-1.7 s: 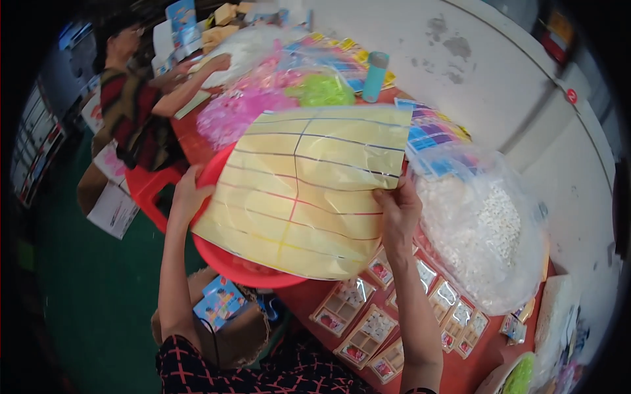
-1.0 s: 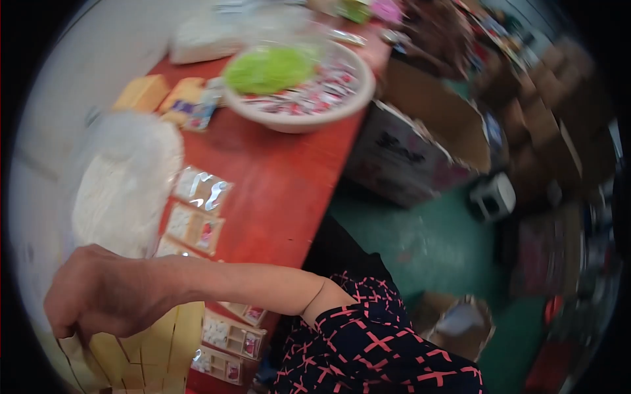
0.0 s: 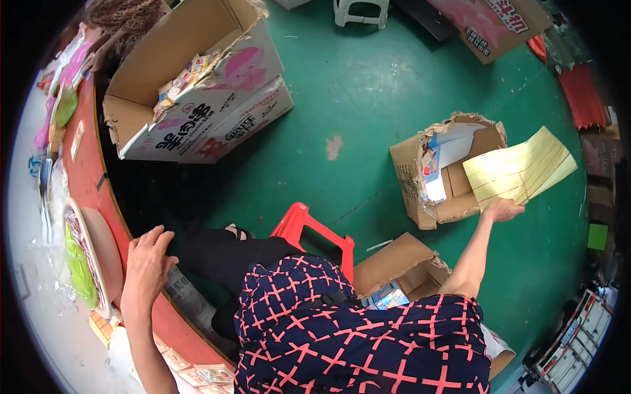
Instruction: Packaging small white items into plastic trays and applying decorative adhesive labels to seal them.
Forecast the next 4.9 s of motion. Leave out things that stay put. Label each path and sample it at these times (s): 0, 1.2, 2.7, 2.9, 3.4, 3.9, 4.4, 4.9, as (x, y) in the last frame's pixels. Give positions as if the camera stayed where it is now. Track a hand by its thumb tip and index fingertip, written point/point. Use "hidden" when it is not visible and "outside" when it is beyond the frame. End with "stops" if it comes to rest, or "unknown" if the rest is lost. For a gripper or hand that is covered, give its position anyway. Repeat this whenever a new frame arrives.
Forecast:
pale yellow backing sheet: (520, 169) (361, 206) stops
small torn cardboard box: (449, 172) (398, 189) hidden hidden hidden hidden hidden (415, 199)
thin blue strip: hidden hidden hidden outside outside (141, 373) (117, 327) (397, 148)
left hand: (168, 262)/(169, 235) (246, 315)/(240, 302) outside outside outside (150, 379)/(151, 374) (130, 337)/(130, 331) (237, 257)/(240, 249)
right hand: (511, 200)/(515, 204) (344, 210)/(345, 210) (110, 359)/(114, 351) outside outside/(129, 391) (131, 370)/(124, 364) (137, 331)/(129, 331) (399, 155)/(398, 157)

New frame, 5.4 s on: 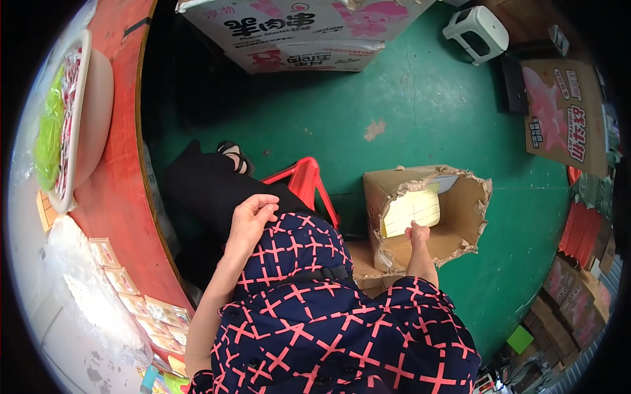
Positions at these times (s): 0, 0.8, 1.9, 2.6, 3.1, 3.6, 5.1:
multicolored label sheet: (122, 349) (122, 349) (122, 363) (82, 344) (43, 199) (196, 176) (124, 347)
yellow adhesive label: hidden hidden hidden hidden hidden (260, 31) (64, 308)
left hand: (271, 206)/(275, 199) (110, 327)/(116, 323) (142, 387)/(142, 387) (117, 367)/(118, 374) (92, 351)/(74, 335) (120, 203)/(112, 192) (136, 349)/(141, 348)
right hand: (412, 223)/(408, 226) (104, 194)/(107, 182) (96, 314)/(94, 314) (51, 324)/(48, 320) unknown

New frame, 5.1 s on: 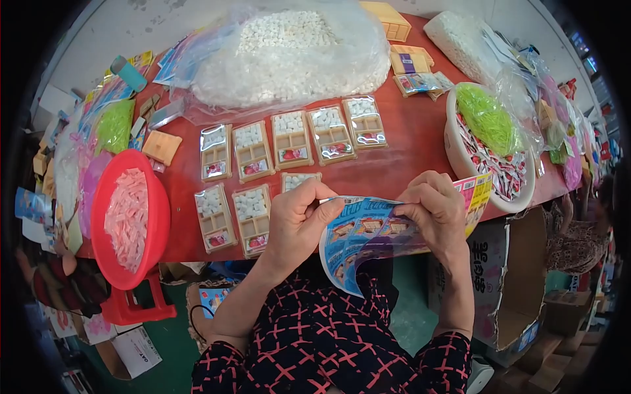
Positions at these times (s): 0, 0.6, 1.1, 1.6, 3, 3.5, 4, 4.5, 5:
multicolored label sheet: (394, 229) (403, 236) (398, 240) (377, 237) (390, 241) (372, 242) stops
yellow adhesive label: (480, 197) (486, 212) (487, 211) hidden (467, 233) (455, 242) (452, 233) (451, 240) (448, 238)
left hand: (338, 203)/(335, 208) (357, 201)/(348, 200) (394, 211)/(391, 206) (401, 214)/(399, 210) (443, 204)/(443, 201) (446, 195)/(442, 190) (428, 205)/(429, 205) (430, 211)/(427, 214) (429, 204)/(427, 207)
right hand: (398, 207)/(406, 200) (409, 213)/(421, 208) (416, 216)/(428, 212) (428, 216)/(444, 210) (479, 203)/(471, 205) (456, 232)/(461, 202) (447, 209)/(465, 179) (438, 211)/(458, 180) (444, 204)/(460, 177)

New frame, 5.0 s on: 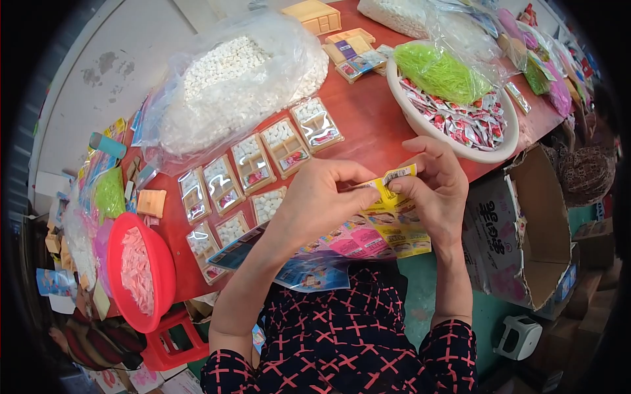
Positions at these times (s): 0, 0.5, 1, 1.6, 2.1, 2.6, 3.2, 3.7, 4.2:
multicolored label sheet: (330, 243) (326, 243) (328, 240) (346, 210) (118, 206) (128, 245) stops
yellow adhesive label: (410, 215) (405, 205) (405, 204) (460, 157) (459, 134) (399, 157) (376, 192) (322, 234) (316, 223)
left hand: (373, 185)/(376, 188) (364, 177)/(370, 177) (371, 179)/(370, 178) (301, 103)/(294, 105) (106, 272)/(103, 275) (197, 248)/(175, 233) (307, 221)/(283, 199) (303, 234)/(287, 215) (298, 223)/(277, 208)
right hand: (395, 180)/(404, 145) (393, 180)/(400, 136) (395, 175)/(398, 138) (532, 185)/(526, 162) (509, 153)/(509, 135) (458, 152)/(444, 142) (427, 171)/(425, 178) (363, 217)/(369, 216) (340, 206)/(362, 206)

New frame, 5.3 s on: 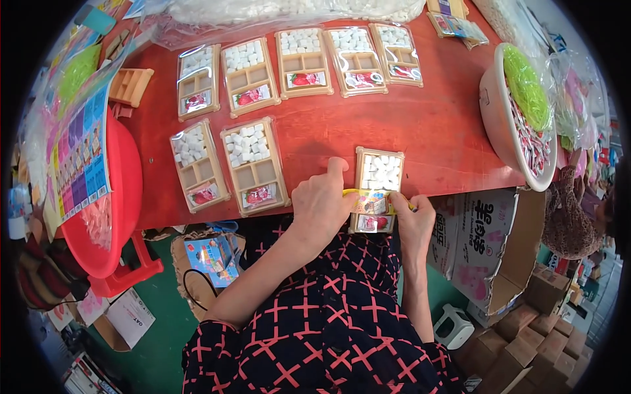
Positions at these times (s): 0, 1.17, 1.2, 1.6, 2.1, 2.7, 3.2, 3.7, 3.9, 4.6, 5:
multicolored label sheet: (84, 153) (84, 153) (84, 153) (84, 153) (84, 153) (84, 153) (84, 153) (84, 153) (84, 153) (84, 153) (115, 122)
yellow adhesive label: (373, 202) (390, 221) (390, 221) (380, 231) (412, 203) (401, 227) (393, 251) (406, 241) (400, 191) hidden hidden
beige plastic tray of white pieces: (377, 190) (397, 204) (397, 204) (388, 206) (388, 231) (422, 244) (428, 255) (430, 233) (423, 168) (451, 15) (451, 15)
left hand: (351, 195)/(339, 169) (371, 218)/(367, 213) (371, 220)/(366, 213) (369, 231)/(371, 211) (364, 254)/(358, 243) (370, 241)/(387, 235) (393, 241)/(385, 222) (398, 233)/(379, 200) (403, 217)/(395, 187) (83, 193)/(74, 191) (63, 206)/(61, 223)
right hand: (393, 196)/(407, 211) (405, 207)/(429, 218) (405, 206)/(430, 218) (398, 219)/(427, 224) (401, 217)/(438, 192) (432, 224)/(423, 220) (436, 230)/(421, 231) (456, 191)/(430, 210) (426, 170)/(427, 159) (473, 41)/(475, 34) (147, 104)/(144, 98)

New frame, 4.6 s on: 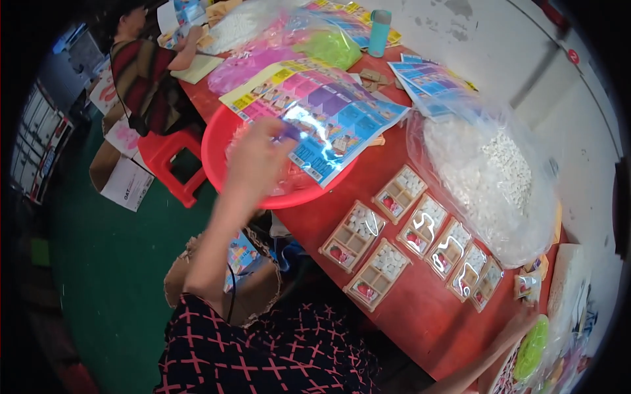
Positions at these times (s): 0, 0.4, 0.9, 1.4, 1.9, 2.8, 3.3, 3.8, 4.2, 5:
multicolored label sheet: (315, 113) (321, 121) (309, 106) (338, 68) (344, 112) (325, 121) (318, 125) (315, 119) (315, 125) (307, 110)
left hand: (290, 143)/(285, 129) (229, 95)/(209, 95) (232, 83)/(227, 82) outside (377, 19)/(383, 22) (331, 21)/(340, 19) (330, 13)/(337, 12) (325, 6)/(330, 7) (317, 14)/(322, 9) (304, 7)/(309, 3)
right hand: (529, 302)/(534, 297) (387, 179)/(388, 172) (346, 154)/(359, 147) outside (420, 33)/(385, 8) (365, 3)/outside outside outside outside outside

